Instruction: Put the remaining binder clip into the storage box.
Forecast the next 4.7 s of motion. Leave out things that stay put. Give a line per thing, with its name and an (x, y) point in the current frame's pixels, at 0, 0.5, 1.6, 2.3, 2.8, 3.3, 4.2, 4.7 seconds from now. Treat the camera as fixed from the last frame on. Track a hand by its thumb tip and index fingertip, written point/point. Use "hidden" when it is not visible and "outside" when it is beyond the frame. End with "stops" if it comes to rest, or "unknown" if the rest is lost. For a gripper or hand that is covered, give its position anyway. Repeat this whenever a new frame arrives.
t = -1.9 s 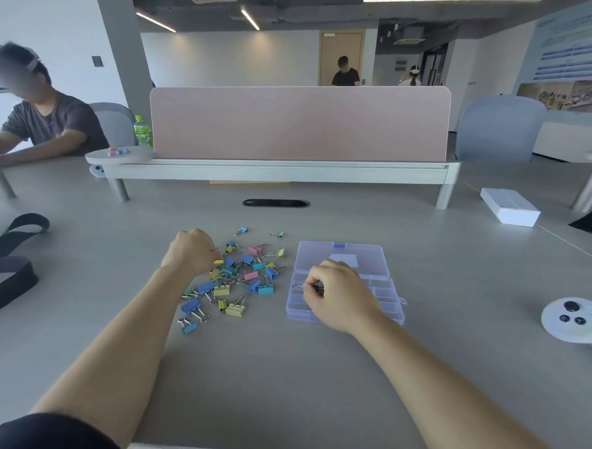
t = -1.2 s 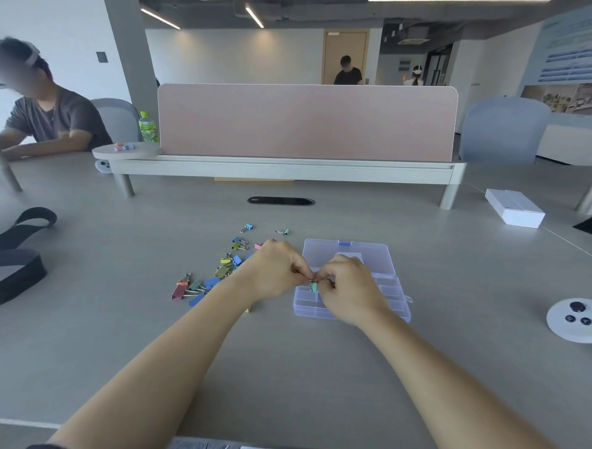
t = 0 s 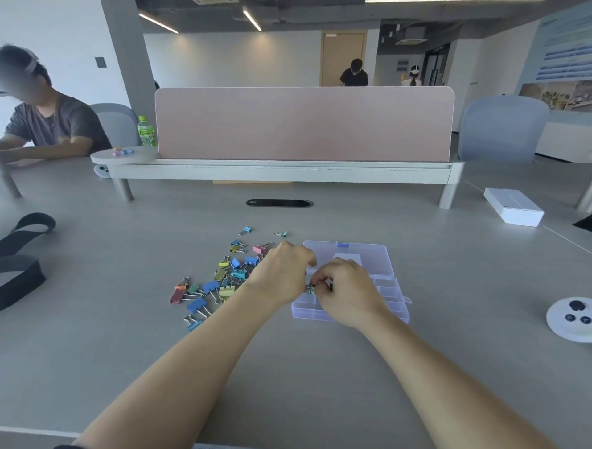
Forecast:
small green binder clip: (311, 290) hidden (299, 287) stops
small yellow binder clip: hidden hidden hidden hidden (293, 264) (300, 272) (311, 286) (311, 287)
left hand: (301, 280)/(313, 262) (298, 278)/(312, 270) (228, 261)/(227, 264) (233, 234)/(242, 228) (302, 270)/(304, 269) (308, 277)/(305, 274) (307, 288)/(298, 282) (301, 280)/(304, 270)
right hand: (323, 281)/(308, 285) (319, 282)/(308, 286) (311, 282)/(313, 296) (312, 282)/(317, 298) (313, 282)/(314, 296) (307, 279)/(307, 276) (322, 279)/(310, 280) (322, 279)/(309, 275)

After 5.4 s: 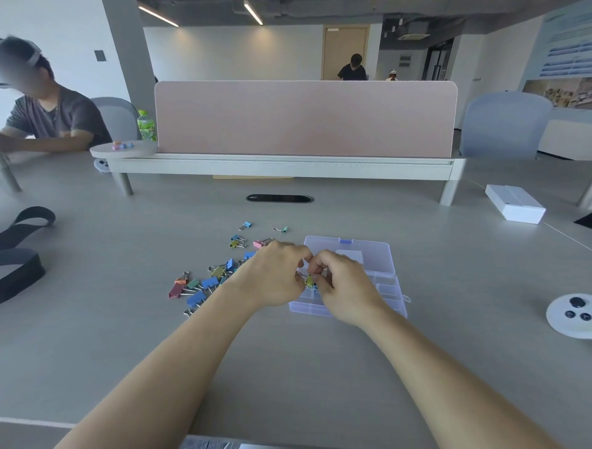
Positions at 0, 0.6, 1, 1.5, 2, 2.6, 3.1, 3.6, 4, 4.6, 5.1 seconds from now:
small blue binder clip: (236, 237) (236, 237) (236, 237) hidden hidden hidden (303, 283) (303, 284) (304, 287) (298, 288) (298, 289)
left hand: (297, 273)/(309, 266) (297, 272)/(302, 279) (304, 270)/(311, 276) (277, 248)/(281, 248) (232, 243)/(245, 232) (246, 247)/(253, 245) (295, 274)/(304, 278) (285, 273)/(301, 283) (283, 273)/(304, 284) (286, 284)/(298, 287) (297, 276)/(299, 282)
right hand: (319, 274)/(309, 273) (317, 278)/(307, 279) (324, 278)/(310, 287) (322, 280)/(309, 291) (327, 277)/(306, 285) (327, 276)/(305, 285) (329, 277)/(306, 284) (328, 277)/(306, 284) (328, 279)/(307, 288) stops

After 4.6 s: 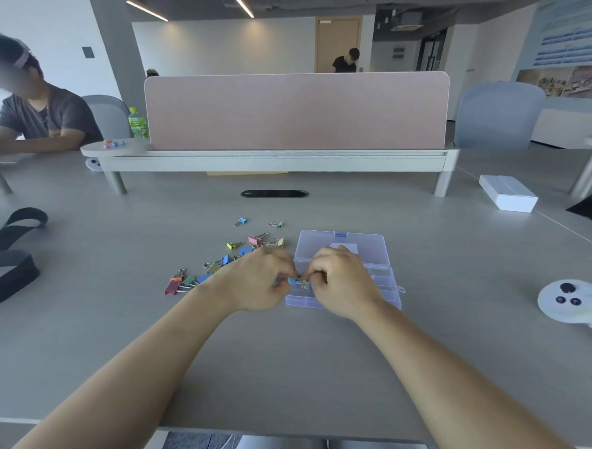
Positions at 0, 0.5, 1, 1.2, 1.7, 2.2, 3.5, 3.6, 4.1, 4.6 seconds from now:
left hand: (282, 278)/(293, 281) (293, 270)/(294, 276) (288, 276)/(284, 291) (296, 287)/(291, 285) (295, 274)/(276, 286) (299, 278)/(296, 282) (215, 249)/(214, 233) (222, 251)/(222, 237) (223, 244)/(233, 237) (224, 249)/(229, 234)
right hand: (319, 273)/(304, 284) (320, 273)/(304, 284) (318, 276)/(307, 289) (321, 272)/(305, 281) (319, 276)/(305, 289) (316, 274)/(296, 285) (313, 270)/(296, 270) (317, 271)/(300, 271) (313, 269)/(299, 266) (300, 255)/(286, 255)

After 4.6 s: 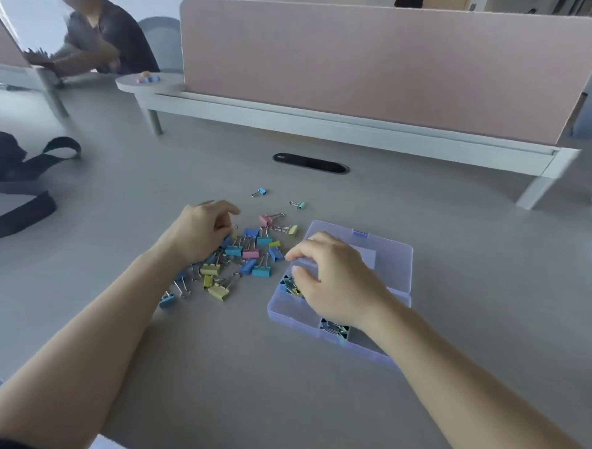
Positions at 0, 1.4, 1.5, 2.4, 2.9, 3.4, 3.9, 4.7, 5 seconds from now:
small yellow binder clip: hidden (358, 275) (362, 278) (377, 292) (374, 299) (373, 306) (372, 311) stops
small green binder clip: (300, 205) (300, 205) (300, 205) (300, 205) (300, 205) (300, 205) (300, 205) (300, 205) (315, 217)
left hand: (227, 226)/(236, 210) (344, 268)/(334, 264) (346, 272)/(341, 271) (362, 289)/(366, 298) (360, 291)/(365, 299) (358, 291)/(354, 292) (361, 305)/(362, 294) (291, 205)/(312, 190) (291, 202)/(304, 200)
right hand: (299, 264)/(284, 258) (360, 274)/(357, 273) (361, 278)/(360, 277) (379, 295)/(376, 301) (375, 297)/(375, 306) (374, 306)/(372, 309) (369, 295)/(374, 309) (371, 288)/(373, 312) (370, 288)/(371, 310)

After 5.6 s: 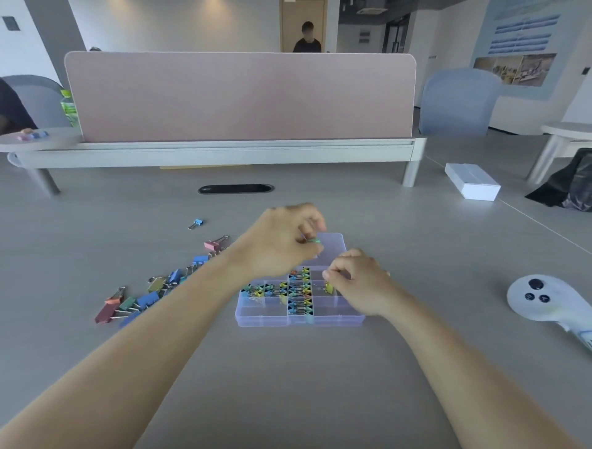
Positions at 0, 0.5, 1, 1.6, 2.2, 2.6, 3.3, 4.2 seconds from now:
small green binder clip: (316, 242) (324, 279) (325, 280) (326, 278) (323, 290) (316, 290) (304, 290) (301, 288)
left hand: (319, 246)/(322, 235) (320, 282)/(320, 279) (323, 278)/(319, 278) (325, 275)/(316, 282) (325, 281)/(322, 282) (314, 271)/(303, 279) (250, 224)/(234, 246) (191, 228)/(201, 226)
right hand: (326, 270)/(329, 289) (324, 271)/(323, 289) (323, 269)/(322, 285) (331, 270)/(335, 289) (330, 261)/(338, 285) (325, 276)/(325, 288) (311, 289)/(313, 287) (302, 287)/(308, 282)

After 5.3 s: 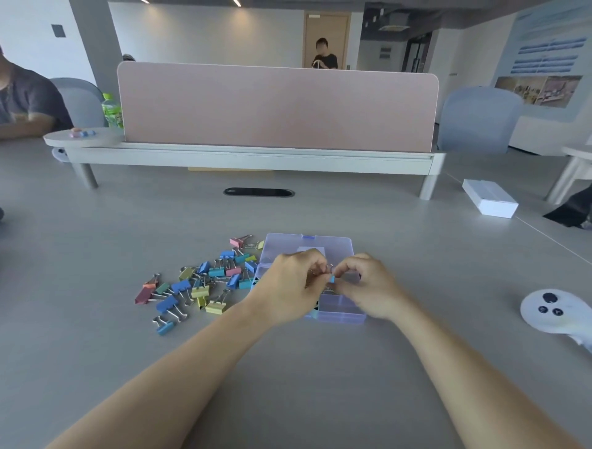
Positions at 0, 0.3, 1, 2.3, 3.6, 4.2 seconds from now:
small yellow binder clip: (251, 258) (251, 258) (251, 258) (251, 258) hidden (339, 273)
left hand: (325, 274)/(323, 273) (320, 271)/(319, 271) (321, 282)/(320, 286) (335, 282)/(336, 269) (238, 252)/(245, 254) (333, 270)/(340, 270)
right hand: (326, 280)/(330, 280) (333, 274)/(335, 268) (337, 281)/(334, 285) (336, 271)/(339, 280) (340, 269)/(338, 276) (340, 269)/(338, 276)

